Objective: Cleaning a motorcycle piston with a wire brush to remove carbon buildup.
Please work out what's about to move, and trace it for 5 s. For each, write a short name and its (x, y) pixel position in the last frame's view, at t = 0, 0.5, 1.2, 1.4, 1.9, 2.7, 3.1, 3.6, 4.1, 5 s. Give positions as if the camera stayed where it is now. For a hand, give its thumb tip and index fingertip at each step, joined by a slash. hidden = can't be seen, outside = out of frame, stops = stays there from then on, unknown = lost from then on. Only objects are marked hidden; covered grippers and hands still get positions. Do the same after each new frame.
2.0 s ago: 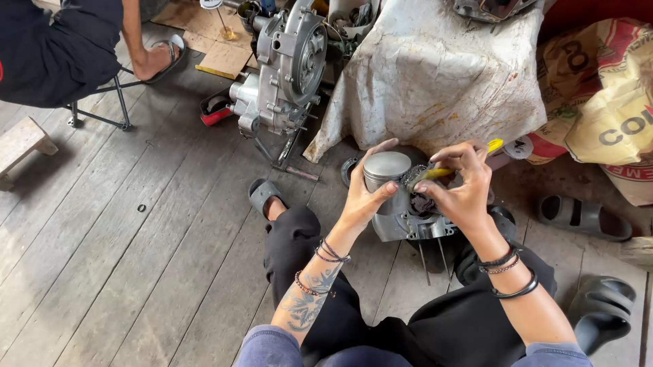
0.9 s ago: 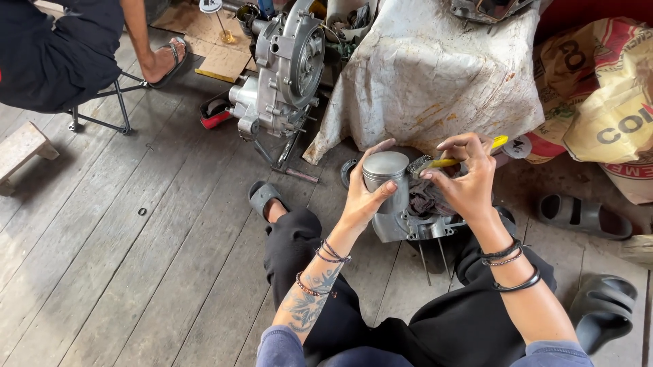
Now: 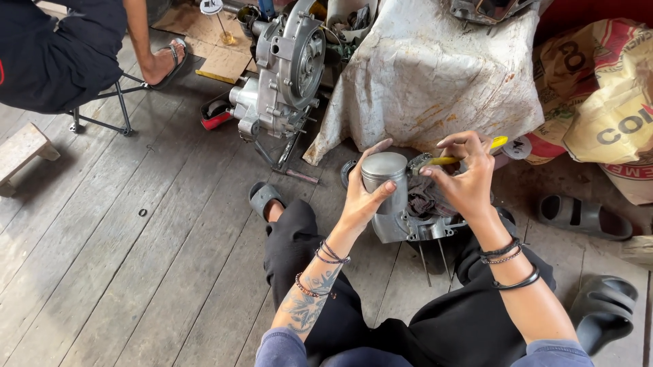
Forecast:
yellow-handled wire brush: (459, 156) (456, 160) (459, 157) (457, 158) (453, 160) (450, 164) (450, 161) (458, 155) (450, 166) (448, 164)
left hand: (399, 186)/(390, 139) (400, 188)/(388, 137) (400, 187)/(388, 138) (401, 187)/(388, 137) (400, 184)/(387, 136) (402, 185)/(387, 139) (400, 182)/(388, 138) (398, 184)/(389, 138) (398, 186)/(390, 138) (416, 201)/(377, 138)
right hand: (413, 167)/(439, 146) (410, 177)/(436, 153) (412, 168)/(439, 147) (414, 171)/(439, 148) (407, 170)/(433, 149) (403, 179)/(431, 156) (407, 173)/(434, 153) (412, 167)/(437, 148) (403, 182)/(430, 156) (401, 180)/(430, 153)

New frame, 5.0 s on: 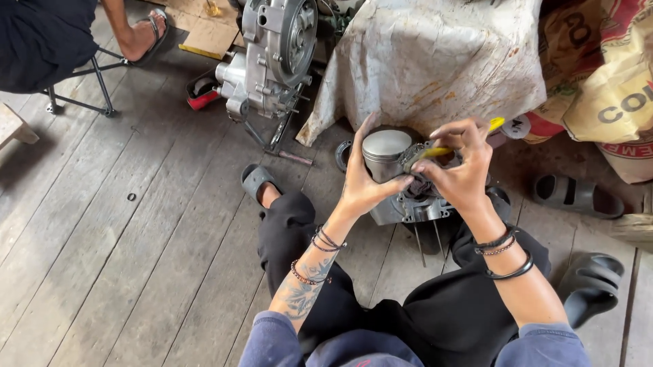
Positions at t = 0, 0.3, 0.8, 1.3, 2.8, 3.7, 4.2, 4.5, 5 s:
yellow-handled wire brush: (453, 146) (450, 149) (456, 144) (453, 143) (466, 133) (463, 147) (470, 137) stops
left hand: (417, 185)/(377, 116) (411, 181)/(373, 115) (412, 176)/(356, 112) (409, 163)/(345, 112) (350, 140)/(373, 110) (402, 161)/(395, 128) (392, 156)/(394, 130) (388, 150)/(390, 126) (370, 139)/(381, 120)
right hand: (403, 163)/(434, 133) (404, 172)/(433, 141) (403, 163)/(435, 131) (398, 156)/(430, 131) (453, 125)/(463, 113) (422, 140)/(438, 139) (427, 129)/(442, 130) (428, 129)/(438, 129) (437, 136)/(445, 128)

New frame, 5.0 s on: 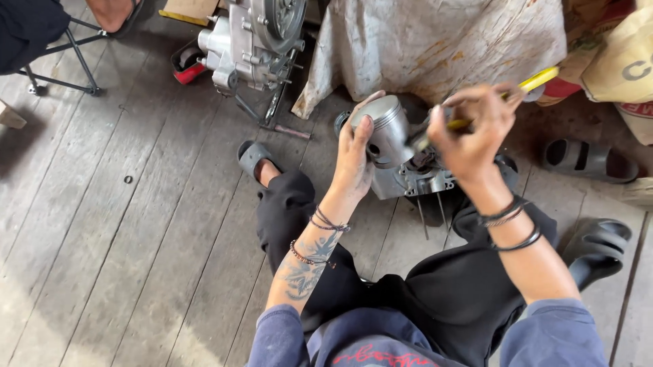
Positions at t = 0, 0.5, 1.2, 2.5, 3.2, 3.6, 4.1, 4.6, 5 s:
silver metal piston: (384, 131) (376, 131) (380, 125) (384, 129) (382, 141) (375, 135) (382, 142) (384, 151) (385, 153)
yellow-handled wire brush: (481, 111) (471, 108) (456, 129) (465, 105) (466, 110) (442, 128) (452, 92) (462, 107) (453, 129)
left hand: (369, 117)/(381, 93) (367, 123)/(373, 93) (380, 122)/(379, 93) (385, 125)/(382, 96) (364, 123)/(385, 106) (355, 115)/(377, 103) (365, 110)/(385, 99) (371, 111)/(399, 106) (375, 109)/(408, 113)
right hand: (443, 108)/(453, 99) (419, 102)/(430, 102) (392, 137)/(404, 138) (409, 103)/(420, 104) (426, 104)/(431, 102) (400, 132)/(405, 130) (426, 91)/(425, 90) (432, 107)/(436, 100) (420, 141)/(422, 143)

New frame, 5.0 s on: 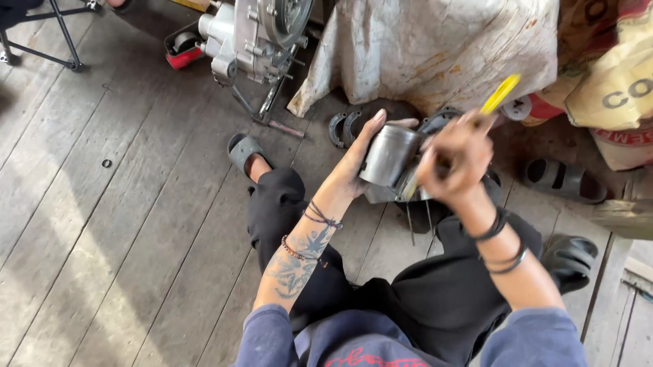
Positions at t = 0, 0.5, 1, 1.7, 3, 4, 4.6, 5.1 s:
silver metal piston: (389, 156) (394, 159) (397, 151) (386, 143) (399, 148) (404, 143) (393, 141) (402, 148)
yellow-handled wire brush: (460, 137) (474, 127) (488, 105) (445, 142) (474, 127) (474, 131) (453, 147) (473, 134)
left hand: (384, 111)/(414, 118) (396, 117)/(415, 121) (411, 129)/(405, 115) (399, 120)/(387, 106) (420, 131)/(397, 104) (416, 118)/(401, 95) (417, 132)/(391, 95) (425, 139)/(407, 101)
right hand: (426, 146)/(429, 148) (437, 140)/(431, 144) (441, 118)/(435, 112) (410, 154)/(400, 155) (445, 123)/(441, 119) (459, 120)/(456, 113) (424, 148)/(423, 147) (454, 125)/(449, 129)

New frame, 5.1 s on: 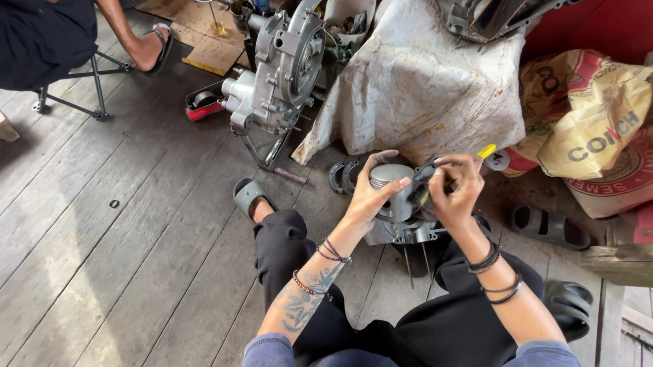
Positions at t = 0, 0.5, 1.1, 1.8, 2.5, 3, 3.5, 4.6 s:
silver metal piston: (394, 191) (389, 186) (370, 162) (414, 181) (390, 165) (392, 176) stops
yellow-handled wire brush: (455, 180) (434, 191) (428, 167) (472, 165) (458, 177) (460, 175) (460, 179) (472, 182)
left hand: (413, 182)/(397, 152) (412, 187)/(399, 161) (332, 142)/(360, 156) (393, 173)/(412, 161) (399, 177)/(393, 155) (380, 158)/(386, 176) (382, 167)/(390, 164) (401, 184)/(399, 157)
right hand: (439, 173)/(435, 177) (412, 193)/(409, 193) (395, 193)/(426, 147) (438, 166)/(479, 129) (414, 195)/(434, 181) (411, 190)/(426, 172) (416, 196)/(437, 180) (417, 193)/(445, 187)

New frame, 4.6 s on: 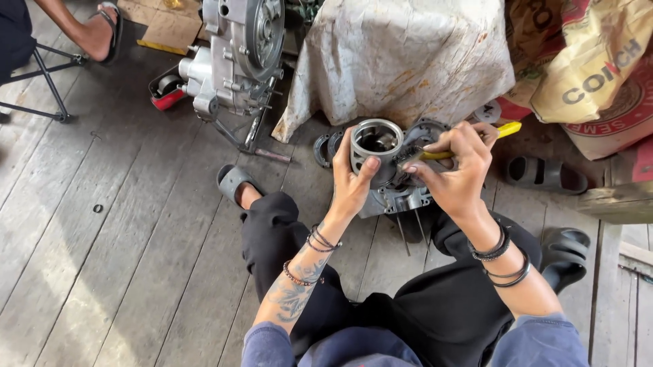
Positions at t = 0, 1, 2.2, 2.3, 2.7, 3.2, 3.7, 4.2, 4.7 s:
silver metal piston: (377, 151) (378, 155) (368, 151) (371, 152) (375, 148) (369, 146) (367, 151) (369, 155) (362, 154)
yellow-handled wire brush: (459, 148) (454, 131) (427, 159) (445, 144) (431, 160) (436, 155) (432, 158) stops
left hand: (380, 160)/(377, 127) (383, 137)/(384, 140) (380, 132)/(359, 126) (382, 131)/(360, 126) (372, 143)/(370, 126) (381, 145)/(352, 132) (366, 143)/(368, 131) (370, 143)/(383, 134) (343, 140)/(371, 133)
right hand: (400, 165)/(430, 155) (415, 137)/(437, 128) (380, 194)/(404, 169) (397, 172)/(421, 150) (385, 194)/(406, 167) (384, 189)/(413, 165) (386, 189)/(410, 167) (389, 194)/(410, 168) (392, 199)/(411, 174)

